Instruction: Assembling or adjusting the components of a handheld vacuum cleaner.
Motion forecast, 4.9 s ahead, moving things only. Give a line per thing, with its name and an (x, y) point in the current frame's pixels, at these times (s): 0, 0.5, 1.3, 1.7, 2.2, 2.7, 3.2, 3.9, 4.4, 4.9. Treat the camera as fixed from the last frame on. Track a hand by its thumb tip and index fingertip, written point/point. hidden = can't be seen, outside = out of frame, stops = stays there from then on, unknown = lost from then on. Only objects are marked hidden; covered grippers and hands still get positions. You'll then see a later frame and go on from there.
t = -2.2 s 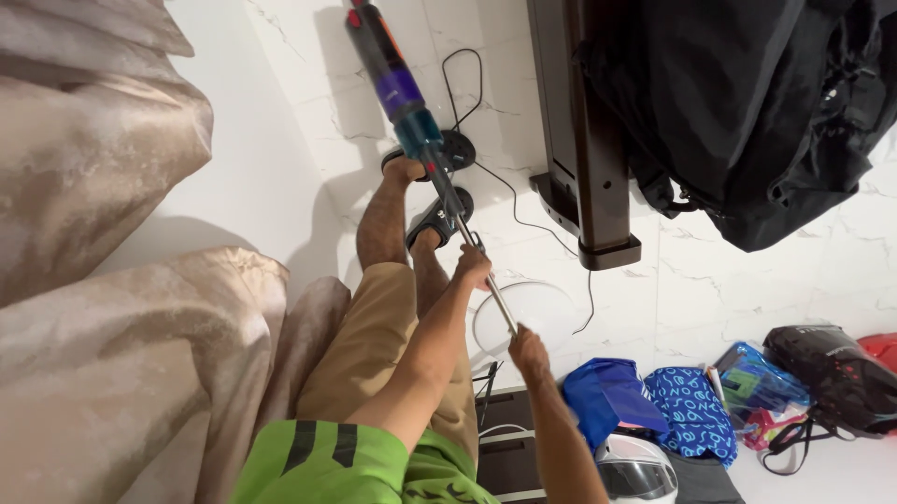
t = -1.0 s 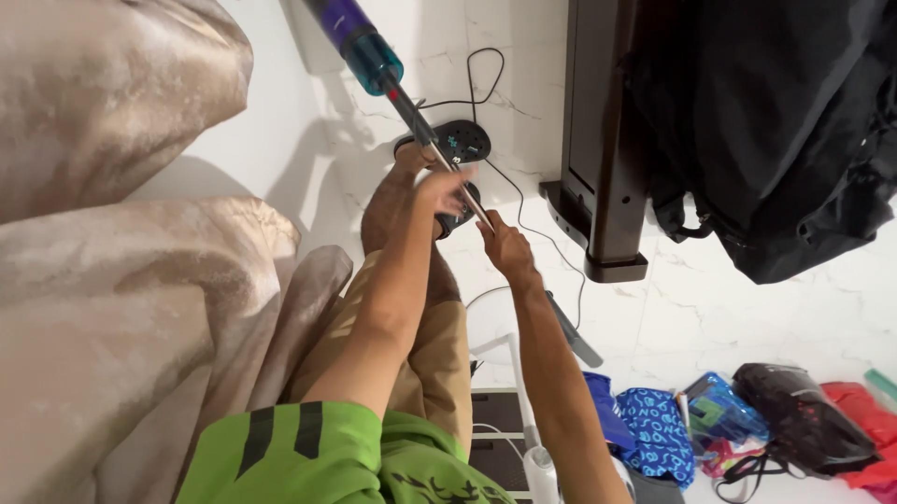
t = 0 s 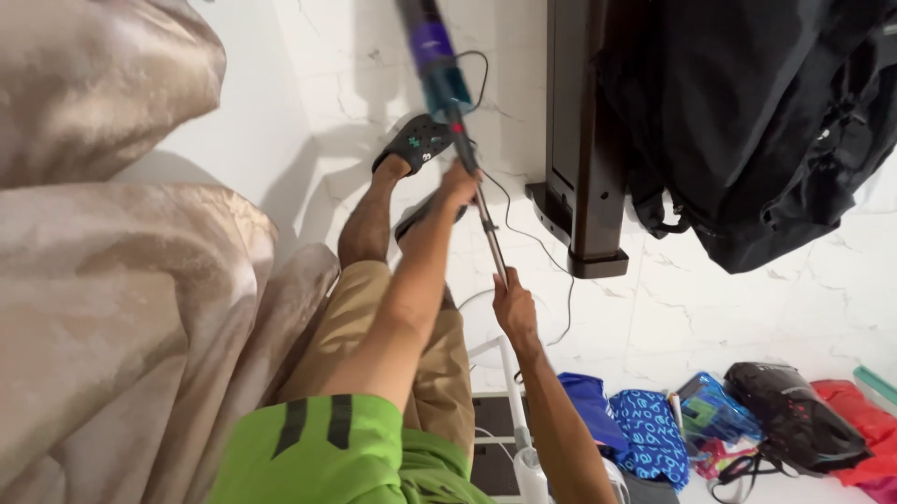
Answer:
purple and teal stick vacuum cleaner: (460, 137) (470, 38) outside outside outside outside outside outside outside outside
left hand: (478, 170)/(467, 163) (486, 98)/(478, 89) outside outside outside outside outside outside outside outside
right hand: (494, 273)/(501, 270) (491, 198)/(503, 178) outside outside outside outside outside outside outside outside

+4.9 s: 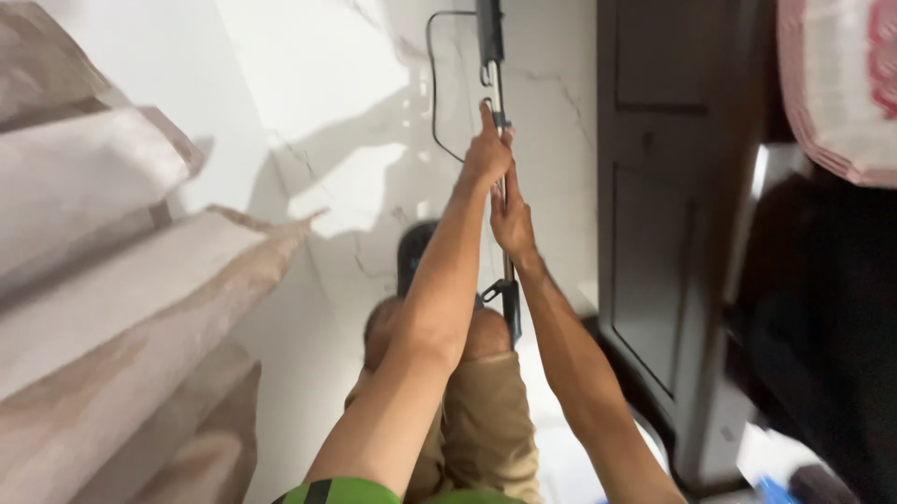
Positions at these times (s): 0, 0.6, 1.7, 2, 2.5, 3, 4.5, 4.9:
purple and teal stick vacuum cleaner: (491, 42) (514, 84) (525, 174) (539, 188) (530, 120) (503, 123) (539, 308) (574, 403)
left hand: (511, 131)/(480, 100) (543, 193)/(513, 159) (535, 218)/(527, 204) (541, 231)/(538, 232) (534, 173)/(516, 157) (489, 156)/(491, 145) (556, 305)/(528, 297) (585, 413)/(543, 389)
right hand: (498, 190)/(516, 153) (532, 263)/(557, 223) (515, 299)/(504, 301) (511, 289)/(506, 293) (509, 218)/(504, 224) (505, 39)/(500, 61) (585, 474)/outside outside

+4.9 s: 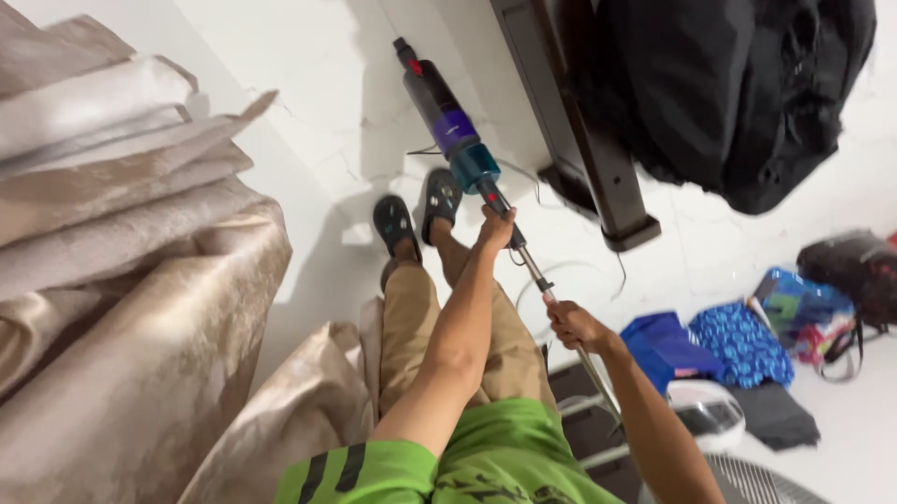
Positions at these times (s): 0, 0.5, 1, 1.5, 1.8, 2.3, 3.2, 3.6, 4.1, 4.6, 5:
purple and teal stick vacuum cleaner: (491, 193) (479, 184) (448, 171) (398, 175) (458, 201) (513, 219) (531, 234) (580, 297) (628, 360) (661, 352) (653, 319)
left hand: (515, 207)/(487, 205) (501, 198)/(480, 198) (469, 177)/(445, 176) (405, 172)/(404, 172) (447, 193)/(457, 194) (494, 210)/(513, 218) (510, 224)/(531, 231) (548, 263)/(558, 276) (593, 319)/(596, 333) (618, 305)/(623, 322) (609, 278)/(607, 299)
right hand: (546, 294)/(561, 318) (528, 287)/(538, 313) (492, 267)/(503, 294) (469, 243)/(485, 267) (527, 278)/(548, 300) (582, 306)/(598, 335) (603, 316)/(619, 342) (640, 372)/(641, 382) (691, 468)/(687, 469) (687, 471)/(674, 472) (670, 427)/(645, 440)

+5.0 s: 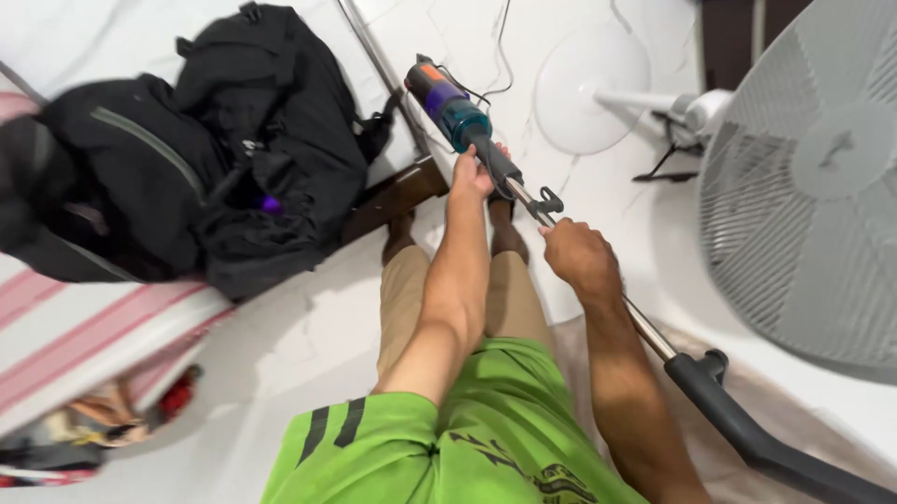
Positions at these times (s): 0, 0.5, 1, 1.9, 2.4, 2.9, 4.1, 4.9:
purple and teal stick vacuum cleaner: (485, 148) (475, 97) outside outside outside outside outside outside
left hand: (471, 144)/(496, 143) (460, 78)/(471, 82) outside outside outside outside outside outside
right hand: (543, 229)/(561, 247) (534, 211)/(544, 233) (602, 36)/(605, 61) outside outside outside outside outside

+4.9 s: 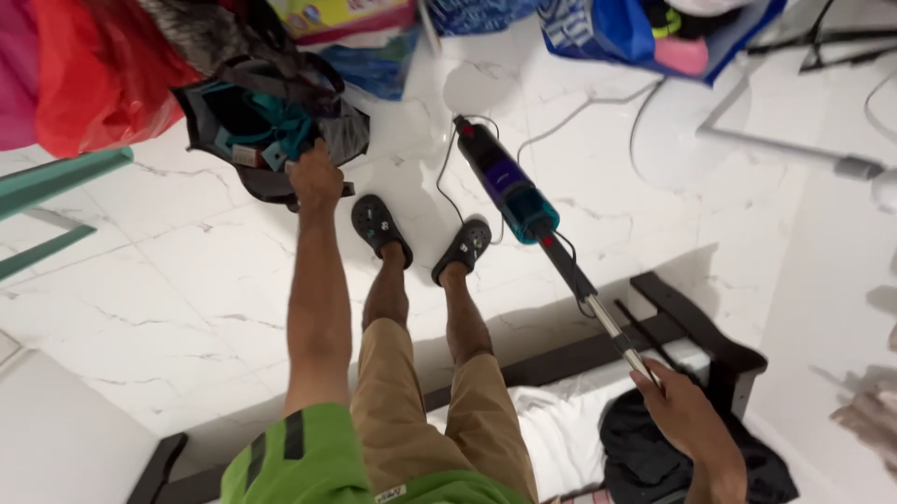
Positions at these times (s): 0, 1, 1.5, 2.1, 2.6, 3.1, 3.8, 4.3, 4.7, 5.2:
purple and teal stick vacuum cleaner: (549, 245) (613, 292) (610, 290) (510, 300) (355, 274) (279, 257) (383, 332) (405, 344) (375, 330) (348, 283)
dark tote bag with straps: (273, 133) (456, 104) (546, 90) (546, 90) (546, 90) (546, 90) hidden hidden hidden hidden
right hand: (635, 371)/(641, 362) (646, 421)/(638, 418) (654, 416)/(650, 407) (616, 439)/(617, 414) (448, 394)/(474, 370) (351, 390)/(376, 378) (433, 436)/(433, 427) (436, 450)/(441, 431) (408, 435)/(402, 424) (374, 388)/(364, 387)

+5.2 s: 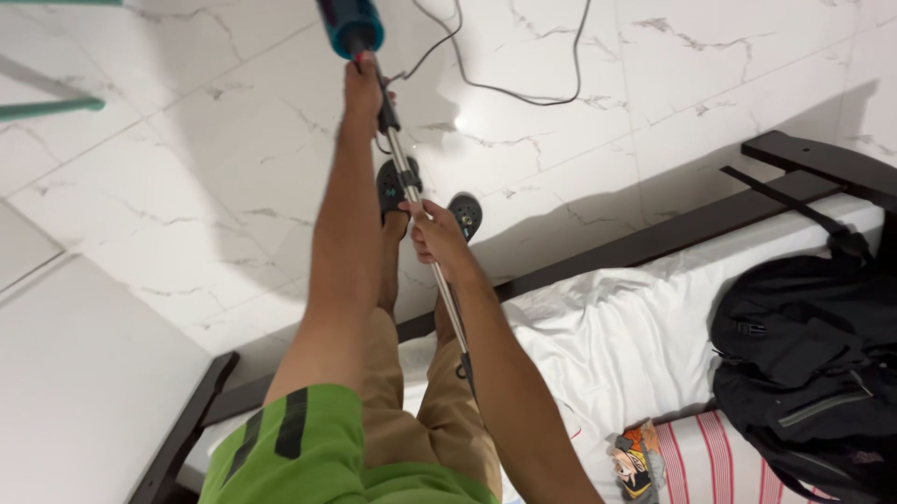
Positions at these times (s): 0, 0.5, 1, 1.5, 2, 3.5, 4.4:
purple and teal stick vacuum cleaner: (370, 70) (465, 135) (505, 104) (354, 119) (368, 127) (417, 167) (441, 227)
left hand: (369, 55)/(373, 63) (468, 138)/(453, 125) (508, 113)/(497, 113) (365, 118)/(375, 126) (381, 127)/(393, 132) (429, 164)/(443, 169) (441, 210)/(466, 210)
right hand: (413, 202)/(401, 209) (483, 273)/(468, 272) (529, 245)/(509, 253) (432, 231)/(431, 244) (448, 236)/(458, 251) (492, 285)/(506, 303) (541, 298)/(559, 307)

